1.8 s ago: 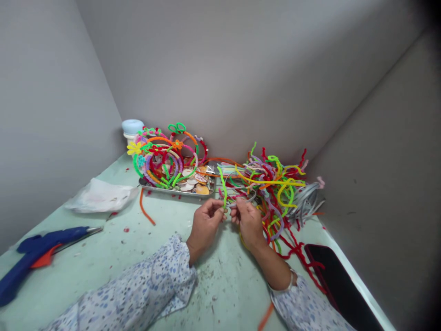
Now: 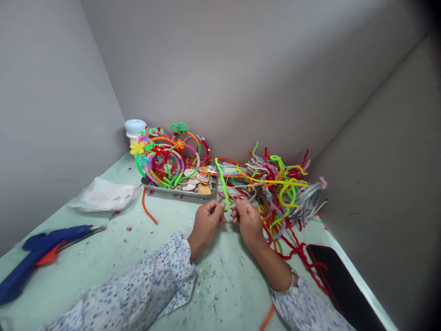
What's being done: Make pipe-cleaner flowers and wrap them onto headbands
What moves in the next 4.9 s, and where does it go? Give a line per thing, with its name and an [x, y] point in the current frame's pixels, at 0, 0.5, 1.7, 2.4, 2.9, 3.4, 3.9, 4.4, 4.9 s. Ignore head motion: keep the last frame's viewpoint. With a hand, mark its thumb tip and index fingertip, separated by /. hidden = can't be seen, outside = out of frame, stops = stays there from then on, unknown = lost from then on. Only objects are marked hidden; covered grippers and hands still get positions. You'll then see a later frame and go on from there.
lime green pipe cleaner: [224, 183] [231, 184] [258, 243] [258, 251] [251, 253] [250, 253] [247, 248] [246, 243] [244, 240]
left hand: [225, 204]/[223, 217] [227, 205]/[224, 217] [228, 209]/[226, 215] [229, 213]/[227, 213] [228, 213]/[226, 218] [228, 211]/[226, 212] [226, 212]/[229, 211] [227, 214]/[229, 216] [228, 209]/[226, 214]

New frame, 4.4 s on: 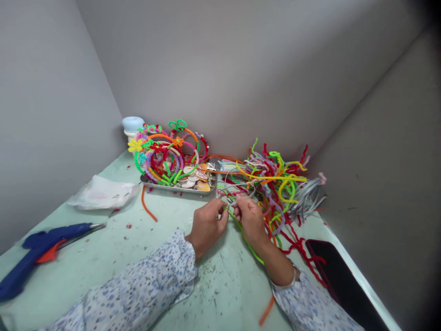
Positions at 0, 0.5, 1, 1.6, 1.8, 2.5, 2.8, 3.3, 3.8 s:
lime green pipe cleaner: [245, 239] [243, 236] [245, 242] [240, 231] [239, 231] [232, 193] [233, 191] stops
left hand: [227, 210]/[228, 212] [228, 206]/[226, 211] [222, 197]/[228, 211] [225, 199]/[224, 213] [225, 199]/[223, 212] [225, 201]/[225, 208] stops

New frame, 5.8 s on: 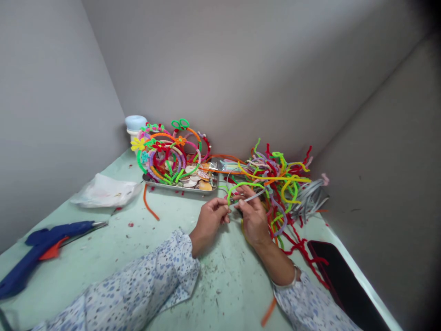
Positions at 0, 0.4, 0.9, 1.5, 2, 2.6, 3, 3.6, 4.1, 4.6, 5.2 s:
lime green pipe cleaner: [243, 183] [249, 191] [245, 183] [249, 185] [241, 180] [243, 179] [246, 183] [249, 189] [254, 207] stops
thin grey headband: [248, 200] [244, 209] [247, 203] [231, 213] [235, 196] [234, 204] stops
left hand: [231, 208]/[230, 206] [234, 211]/[234, 209] [233, 209]/[231, 208] [226, 208]/[229, 207] [223, 200]/[223, 198] [226, 203]/[227, 202] [227, 204]/[227, 203] [227, 205]/[228, 203] [226, 209]/[230, 207] [222, 201]/[226, 200] [225, 200]/[223, 213]
right hand: [242, 201]/[244, 187] [247, 195]/[244, 197] [244, 200]/[241, 189] [228, 217]/[231, 198] [239, 198]/[235, 203] [242, 197]/[238, 203] [243, 197]/[238, 203] [242, 197]/[240, 203] [242, 196]/[238, 204] [240, 197]/[237, 204] [239, 198]/[234, 204]

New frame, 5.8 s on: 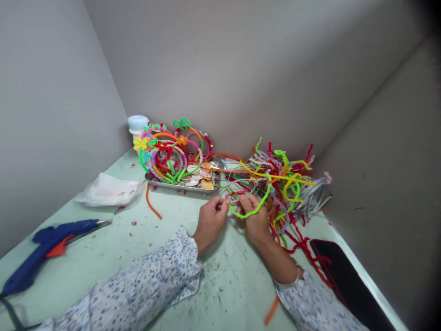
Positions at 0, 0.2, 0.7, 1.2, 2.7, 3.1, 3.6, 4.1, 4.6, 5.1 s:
lime green pipe cleaner: [258, 209] [258, 209] [259, 209] [259, 208] [264, 230] [260, 232] [252, 245] [250, 242] [248, 240] [246, 235]

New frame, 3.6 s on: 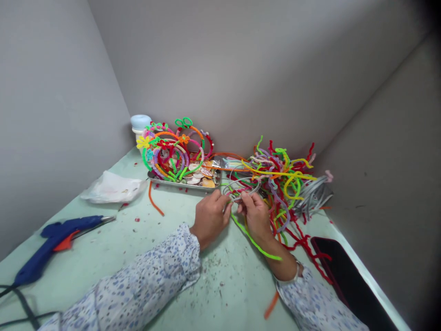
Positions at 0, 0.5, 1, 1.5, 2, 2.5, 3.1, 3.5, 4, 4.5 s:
lime green pipe cleaner: [253, 241] [250, 238] [248, 236] [246, 232] [246, 230] [245, 224] [244, 224] [244, 222] [244, 220] [238, 192]
left hand: [231, 204]/[231, 202] [231, 205]/[230, 205] [231, 204]/[231, 204] [229, 195]/[231, 208] [229, 195]/[229, 209] [228, 199]/[229, 208] stops

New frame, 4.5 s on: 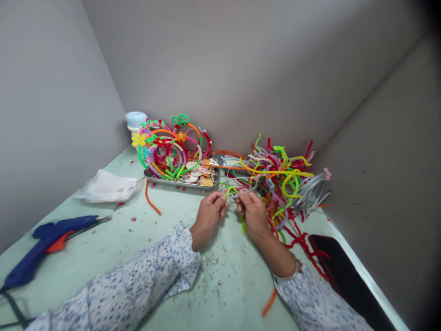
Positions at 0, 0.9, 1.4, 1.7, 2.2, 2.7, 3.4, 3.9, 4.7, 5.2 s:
lime green pipe cleaner: [236, 190] [236, 188] [236, 189] [237, 188] [239, 188] [242, 190] [250, 188] [249, 186] [253, 190] [256, 190]
left hand: [228, 197]/[228, 199] [230, 199]/[230, 195] [229, 199]/[229, 197] [229, 199]/[230, 196] [230, 201]/[232, 199] [229, 202]/[233, 199] [228, 199]/[231, 194] [230, 196]/[230, 209] stops

